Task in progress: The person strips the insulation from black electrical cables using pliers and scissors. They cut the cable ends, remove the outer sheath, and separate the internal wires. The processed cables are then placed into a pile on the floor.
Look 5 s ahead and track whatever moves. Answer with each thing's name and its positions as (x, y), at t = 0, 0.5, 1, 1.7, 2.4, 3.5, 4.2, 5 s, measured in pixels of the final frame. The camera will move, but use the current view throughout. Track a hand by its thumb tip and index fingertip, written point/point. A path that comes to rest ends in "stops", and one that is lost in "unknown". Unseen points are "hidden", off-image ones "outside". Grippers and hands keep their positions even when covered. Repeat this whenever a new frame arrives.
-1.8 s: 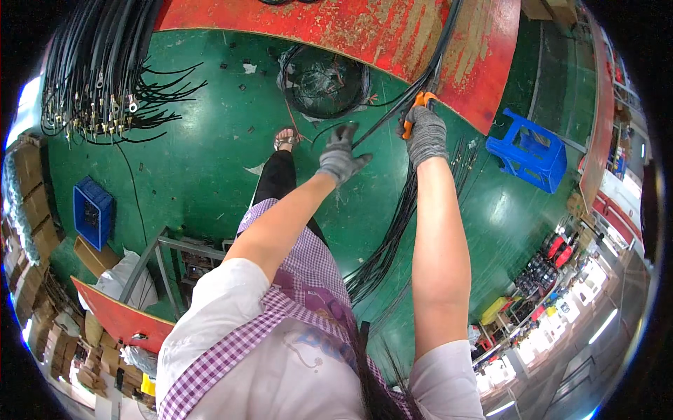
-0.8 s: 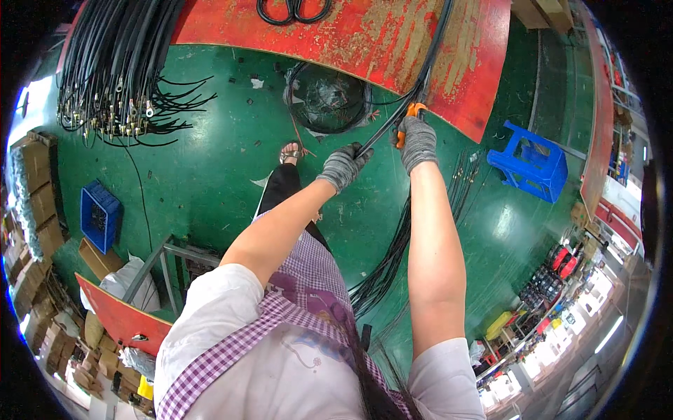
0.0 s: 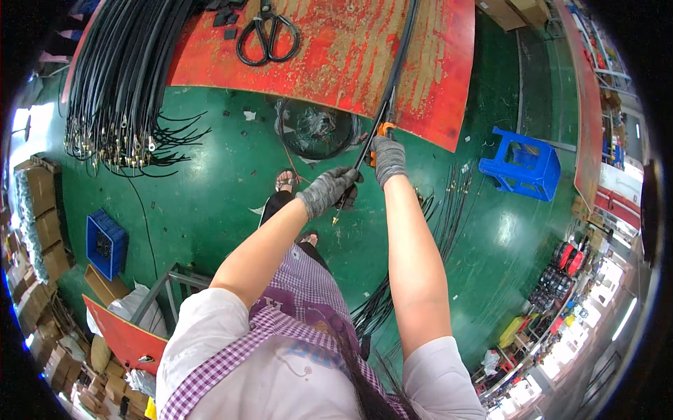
orange-handled pliers: (384, 129) (382, 134) (381, 135) (369, 136) (355, 139) (375, 140) (372, 126) (378, 131)
black sleeved cable with ring terminal: (399, 63) (403, 51) (406, 41) outside outside (405, 24) outside outside
left hand: (357, 174)/(362, 182) (367, 151)/(370, 153) (344, 140)/(347, 140) (374, 120)/(358, 109) (360, 128)/(349, 120) (371, 135)/(371, 136) (369, 117)/(366, 121) (371, 117)/(366, 119)
right hand: (374, 138)/(373, 142) (373, 143)/(373, 147) (373, 142)/(372, 142) (360, 133)/(355, 132) (341, 155)/(339, 145) (360, 154)/(361, 156) (367, 137)/(368, 142) (367, 152)/(370, 148)

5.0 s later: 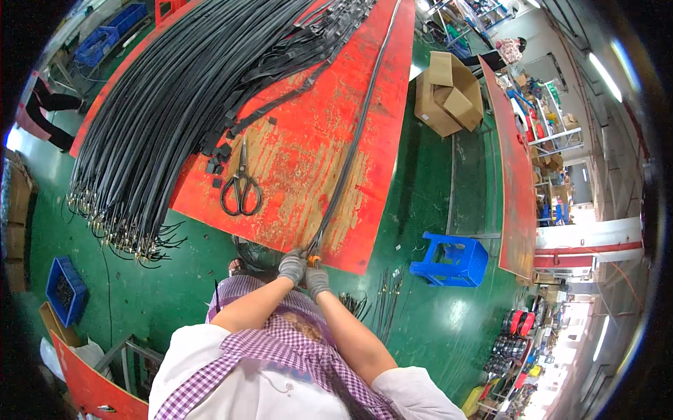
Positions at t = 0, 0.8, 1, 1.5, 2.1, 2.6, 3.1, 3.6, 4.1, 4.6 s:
orange-handled pliers: (313, 258) (320, 260) (319, 260) (319, 257) (316, 254) (318, 254) (312, 250) (311, 251) (308, 250) (316, 243)
black sleeved cable with ring terminal: (356, 136) (345, 167) (346, 167) (355, 141) (346, 145) (353, 142) (363, 118) (362, 125) (344, 153) (345, 149)
left hand: (306, 253)/(304, 253) (301, 265)/(305, 264) (301, 269)/(305, 266) (312, 261)/(305, 257) (307, 257)/(303, 252) (309, 258)/(305, 254) (304, 255)/(300, 252) (303, 252)/(300, 251) (299, 251)/(295, 248) (310, 232)/(310, 232)
right hand: (304, 274)/(307, 270) (314, 270)/(314, 269) (312, 270)/(313, 270) (312, 263)/(313, 262) (309, 261)/(307, 262) (310, 264)/(308, 267) (304, 255)/(302, 258) (304, 262)/(305, 262) (301, 266)/(300, 266) (307, 260)/(307, 256)

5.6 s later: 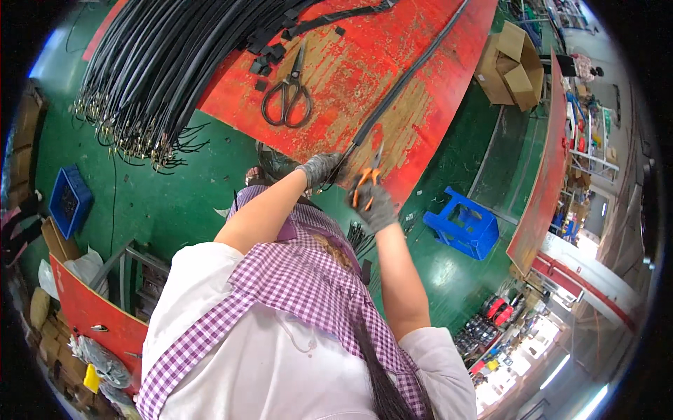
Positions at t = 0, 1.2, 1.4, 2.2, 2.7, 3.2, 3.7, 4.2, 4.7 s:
orange-handled pliers: (370, 175) (353, 171) (355, 170) (349, 187) (341, 178) (337, 180) (340, 177) (365, 100) (349, 88)
black sleeved cable with ring terminal: (405, 80) (401, 86) (404, 87) (416, 103) (399, 90) (419, 83) (413, 81) (390, 94) (390, 94)
thin black wire: hidden hidden hidden hidden hidden hidden hidden (319, 177) (291, 203)
left hand: (344, 156)/(346, 167) (335, 166)/(339, 167) (337, 166)/(340, 168) (348, 166)/(344, 166) (324, 173)/(327, 174) (331, 166)/(329, 165) (332, 161)/(330, 164) (313, 191)/(313, 185) (286, 214)/(285, 207)
right hand: (362, 186)/(359, 176) (346, 187)/(344, 171) (344, 182)/(344, 179) (336, 199)/(335, 191) (331, 189)/(332, 189) (322, 192)/(321, 192) (328, 190)/(328, 183) (353, 107)/(372, 109) (285, 111)/(311, 94)

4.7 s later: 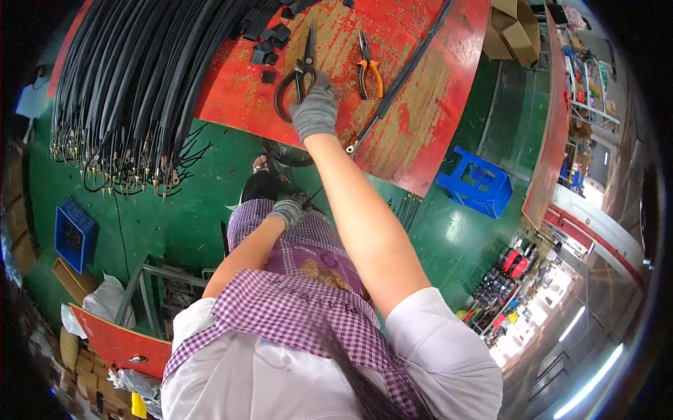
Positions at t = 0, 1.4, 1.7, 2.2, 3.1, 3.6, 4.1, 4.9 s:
large black scissors: (304, 76) (332, 210) (347, 228) (339, 270) (323, 158) (326, 112) stops
black sleeved cable with ring terminal: (408, 68) (408, 68) (408, 68) (408, 68) (408, 68) (408, 68) (433, 37) hidden
thin black wire: (313, 195) (311, 237) (311, 230) (314, 231) (294, 245) (341, 188) (380, 210) (405, 164)
left hand: (311, 208)/(308, 200) (307, 247)/(314, 244) (305, 246)/(309, 244) (304, 248)/(306, 246) (299, 256)/(299, 249) (338, 187)/(336, 181) (366, 113)/(364, 109) unknown
right hand: (298, 102)/(325, 79) (336, 193)/(329, 202) (340, 230)/(340, 226) (332, 261)/(332, 261) (316, 173)/(327, 157) (331, 210)/(328, 190) (375, 233)/(372, 225) (399, 186)/(390, 186)

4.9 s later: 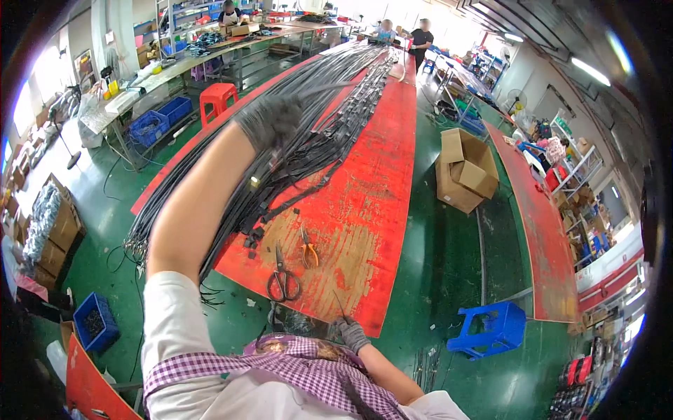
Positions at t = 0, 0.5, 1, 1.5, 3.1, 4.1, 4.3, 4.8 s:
black sleeved cable with ring terminal: (321, 90) (206, 140) (210, 182) (211, 192) (194, 241) hidden hidden hidden
thin black wire: (340, 304) (327, 322) (319, 330) (302, 328) hidden hidden hidden hidden
left hand: (291, 100)/(294, 104) (162, 176)/(164, 185) (183, 231)/(182, 237) (189, 237)/(191, 243) (172, 293)/(174, 293) (259, 282)/(261, 284) (255, 260)/(252, 259) (254, 262)/(250, 260)
right hand: (337, 320)/(334, 324) (320, 333)/(320, 336) (313, 341)/(312, 342) (300, 335)/(301, 334) (298, 340)/(297, 338) (266, 317)/(271, 307) (298, 305)/(303, 305) (321, 287)/(331, 287)

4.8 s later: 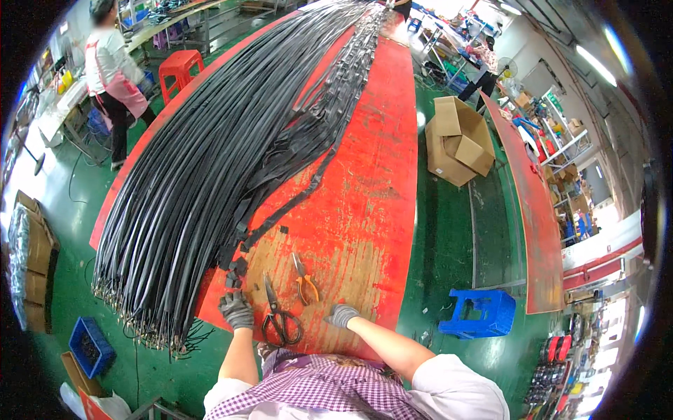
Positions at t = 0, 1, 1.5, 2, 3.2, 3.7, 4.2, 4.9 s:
flat black sleeve strip: hidden (307, 156) (317, 146) (379, 118) (367, 223) (367, 223) (367, 223) hidden
left hand: (242, 297)/(238, 294) (246, 302)/(242, 300) (246, 305)/(242, 304) (243, 302)/(239, 301) (229, 289)/(237, 291) (364, 392)/(364, 384) outside/(400, 415) (390, 408)/(387, 404)
right hand: (324, 317)/(334, 313) (303, 161)/(306, 166) (314, 139)/(320, 142) (388, 89)/(383, 90) (321, 376)/(328, 367) outside outside outside

